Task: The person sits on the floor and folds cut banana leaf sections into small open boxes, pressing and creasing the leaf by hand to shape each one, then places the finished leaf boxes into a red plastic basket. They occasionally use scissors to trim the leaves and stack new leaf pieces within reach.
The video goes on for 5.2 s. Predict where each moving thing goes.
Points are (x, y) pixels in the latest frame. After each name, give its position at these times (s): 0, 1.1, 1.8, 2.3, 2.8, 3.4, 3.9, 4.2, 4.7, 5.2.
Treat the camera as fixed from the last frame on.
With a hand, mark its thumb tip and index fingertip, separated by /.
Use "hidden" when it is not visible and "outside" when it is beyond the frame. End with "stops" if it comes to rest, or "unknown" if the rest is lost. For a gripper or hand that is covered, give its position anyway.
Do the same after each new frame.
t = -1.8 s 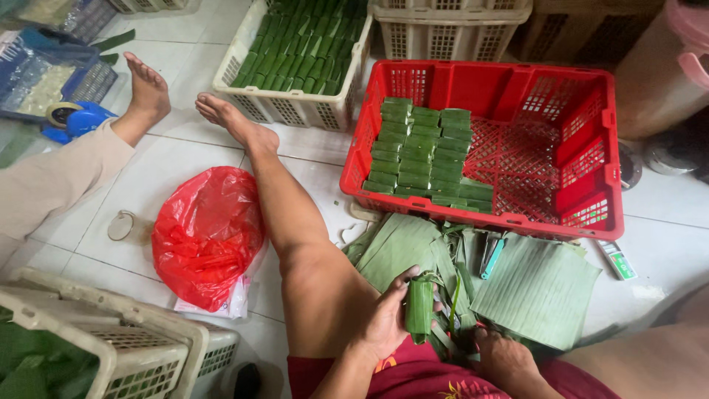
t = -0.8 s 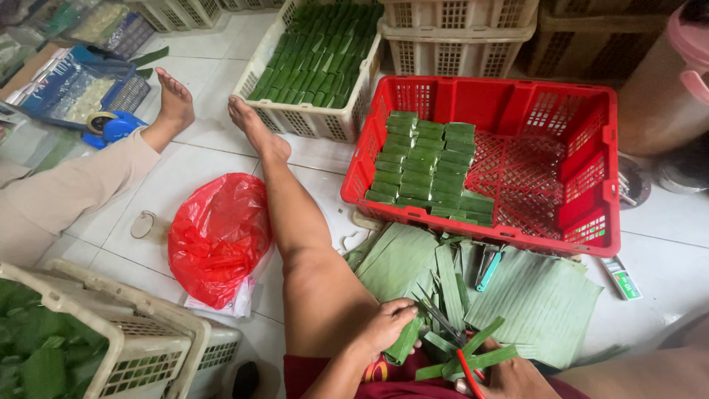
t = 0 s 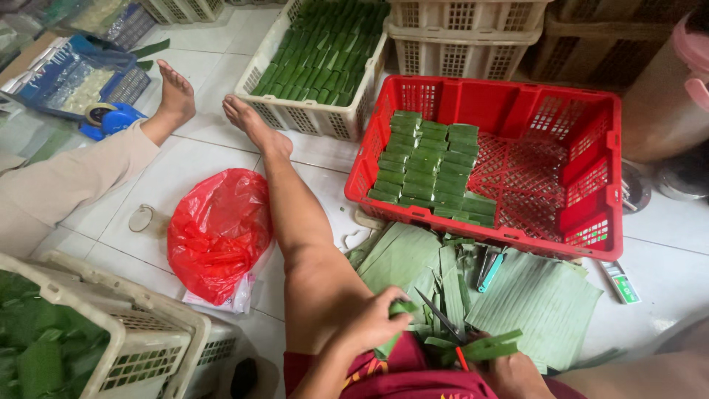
red-handled scissors: (458, 346) (444, 330) stops
narrow banana leaf piece: (401, 259) (412, 265) (421, 278) (451, 285) (441, 266) (435, 272) (436, 281) (446, 287) (449, 292) (468, 280)
small green leaf roll: hidden hidden hidden hidden hidden (484, 227) (501, 199) (455, 289) (461, 286) (469, 287)
left hand: (408, 315)/(404, 302) (402, 250)/(385, 240) (412, 264)/(406, 254) (435, 265)/(443, 248) (460, 277)/(454, 264) (443, 278)/(446, 263) (435, 266)/(446, 263) (439, 265)/(450, 267) (457, 275)/(461, 270) (465, 289)/(472, 283)
right hand: (447, 346)/(456, 311) (278, 129)/(228, 118) (406, 277)/(413, 237) (481, 293)/(487, 278) (455, 308)/(457, 284) (498, 239)/(491, 212) (499, 206)/(510, 192) (462, 296)/(464, 276) (474, 328)/(466, 314) (476, 302)/(476, 286)

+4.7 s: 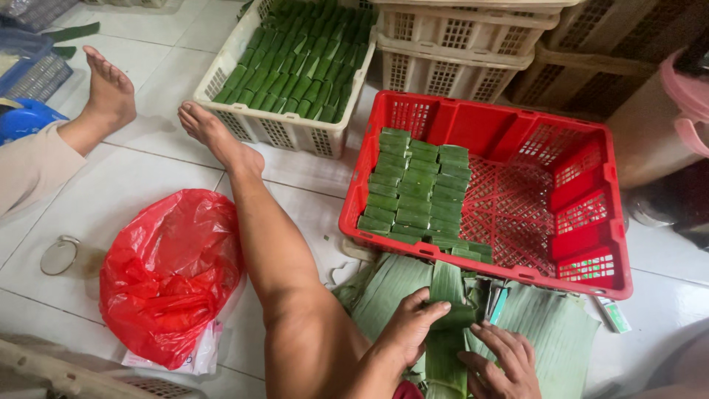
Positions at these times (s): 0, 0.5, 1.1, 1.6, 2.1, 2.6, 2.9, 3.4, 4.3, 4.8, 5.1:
teal stapler: (495, 303) (495, 303) (495, 303) (495, 303) (495, 294) (470, 290) (476, 290) stops
narrow banana leaf piece: (446, 327) (465, 314) (462, 318) (466, 362) hidden hidden hidden hidden hidden hidden hidden
small green leaf roll: (454, 317) (462, 318) (462, 318) (466, 362) (529, 327) (509, 326) (509, 326) (514, 323) (505, 327) stops
wide banana leaf sheet: (553, 338) (553, 338) (553, 338) (553, 338) (553, 338) (553, 338) (553, 338) (546, 351) stops
left hand: (448, 305)/(451, 298) (456, 319)/(462, 312) (459, 318)/(466, 315) (476, 372)/(462, 348) (484, 325)/(491, 304) (480, 330)/(461, 299) (492, 340)/(470, 298) (494, 323)/(478, 309) (486, 304)/(477, 280) (491, 305)/(478, 284) (492, 302)/(478, 281)
right hand: (471, 363)/(465, 351) (472, 335)/(474, 320) (477, 334)/(484, 321) (476, 384)/(478, 356) (540, 335)/(538, 328) (522, 330)/(522, 321) (523, 331)/(522, 321) (529, 331)/(526, 321) (519, 332)/(520, 321) stops

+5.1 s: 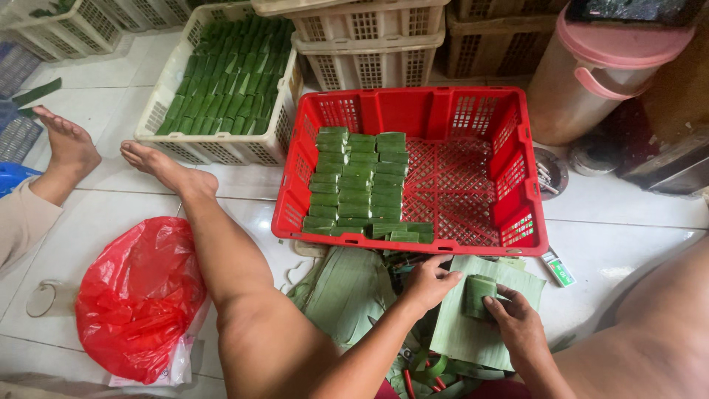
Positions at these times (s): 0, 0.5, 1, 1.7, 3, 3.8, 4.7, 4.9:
wide banana leaf sheet: (483, 313) (482, 312) (453, 329) (400, 322) (416, 361) (411, 380) (413, 393) (415, 398)
left hand: (460, 274)/(449, 256) (449, 290)/(439, 287) (447, 309)/(437, 283) (434, 332)/(423, 298) (431, 358)/(436, 314) (423, 331)/(427, 330) (415, 354)/(422, 354) (421, 359)/(424, 354)
right hand: (488, 299)/(494, 289) (485, 301)/(495, 292) (465, 317)/(463, 311) (439, 350)/(438, 316) (465, 336)/(464, 332) (446, 327)/(443, 331) (446, 365)/(437, 355) (445, 362)/(441, 354)

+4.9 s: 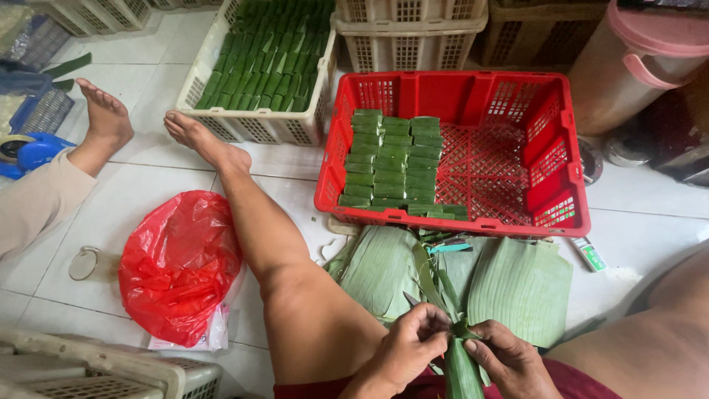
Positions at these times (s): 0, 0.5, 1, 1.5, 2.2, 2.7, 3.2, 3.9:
teal stapler: (449, 246) (449, 246) hidden hidden hidden (471, 357) (470, 371) (463, 368)
wide banana leaf sheet: (462, 364) (461, 362) (415, 336) (416, 333) (411, 343) (426, 369) (432, 387) (420, 386)
left hand: (450, 337)/(452, 332) (452, 323)/(450, 330) (403, 290)/(426, 300) (403, 287)/(423, 301) (395, 279)/(410, 292) (438, 325)/(441, 336) (454, 352)/(443, 347) (441, 342)/(440, 347)
right hand: (469, 344)/(465, 336) (467, 331)/(466, 324) (255, 159)/(219, 144) (230, 139)/(167, 133) (230, 140)/(164, 132) (252, 139)/(194, 127) (369, 289)/(363, 252) (449, 371)/(448, 339)

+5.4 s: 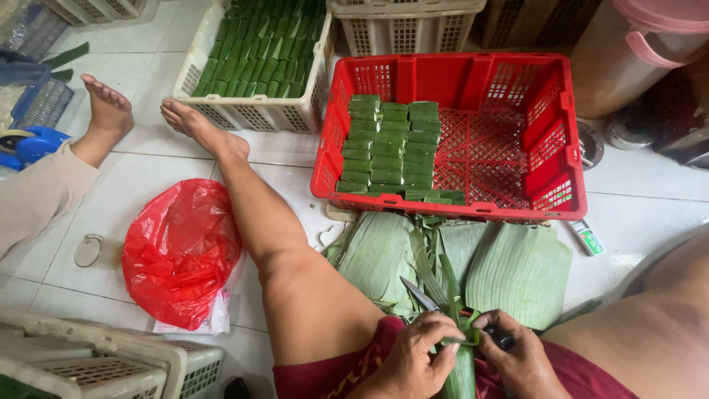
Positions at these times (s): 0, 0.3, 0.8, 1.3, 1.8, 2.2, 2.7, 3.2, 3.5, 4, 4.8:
teal stapler: (500, 337) (484, 365) (498, 360) (495, 352) (495, 339) (494, 357) (472, 366) (464, 371) (459, 369) (491, 298) (499, 260)
wide banana leaf sheet: (460, 368) (454, 378) (457, 370) (455, 373) (443, 360) (437, 362) (422, 367) (427, 379) (427, 383) (404, 330) (394, 300)
left hand: (452, 346)/(458, 337) (447, 350)/(453, 341) (456, 364)/(440, 336) (456, 344)/(448, 341) (439, 322)/(449, 329) (434, 321)/(446, 330) (427, 333)/(433, 340) (434, 343)/(438, 346) (434, 348)/(438, 350) (399, 298)/(409, 302) (388, 281)/(398, 274)
right hand: (479, 337)/(477, 330) (462, 363)/(463, 343) (470, 357)/(467, 350) (469, 351)/(468, 341) (469, 339)/(467, 327) (479, 339)/(468, 332) (454, 386)/(455, 327) (450, 389)/(454, 337) (450, 385)/(453, 352) (472, 307)/(485, 271) (455, 340)/(468, 313)

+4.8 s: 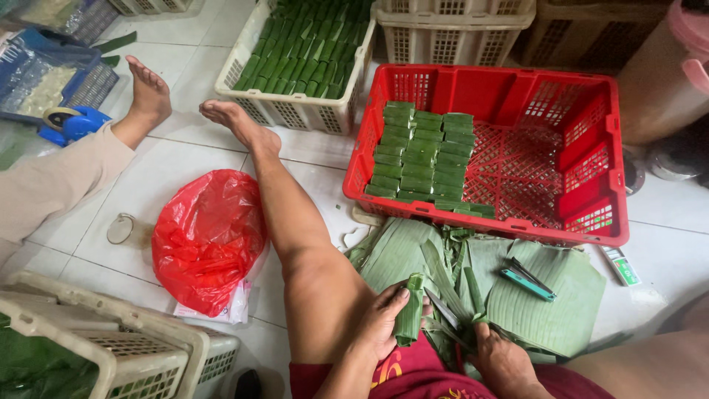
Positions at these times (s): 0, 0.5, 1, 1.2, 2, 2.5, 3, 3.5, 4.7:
red-handled scissors: (452, 321) (466, 332) (457, 346) (456, 344) (444, 318) (449, 320) (447, 324) hidden hidden
wide banana leaf sheet: (410, 310) (406, 309) (404, 341) (405, 337) hidden hidden hidden hidden hidden
narrow banana leaf piece: (399, 253) (399, 253) (399, 253) (399, 253) (399, 253) (402, 259) (405, 268) (439, 286) hidden
left hand: (406, 290)/(417, 284) (406, 287)/(412, 289) (418, 314)/(420, 317) (419, 314)/(421, 319) (162, 308)/(140, 297) (395, 248)/(376, 233) (397, 253)/(386, 240) (430, 266)/(436, 248) (211, 103)/(204, 117)
right hand: (467, 358)/(483, 332) (468, 354)/(474, 328) (455, 365)/(467, 339) (455, 367)/(458, 342) (464, 335)/(465, 324) (469, 343)/(465, 330) (464, 349)/(462, 334) (460, 302)/(469, 278) (454, 152)/(452, 133)

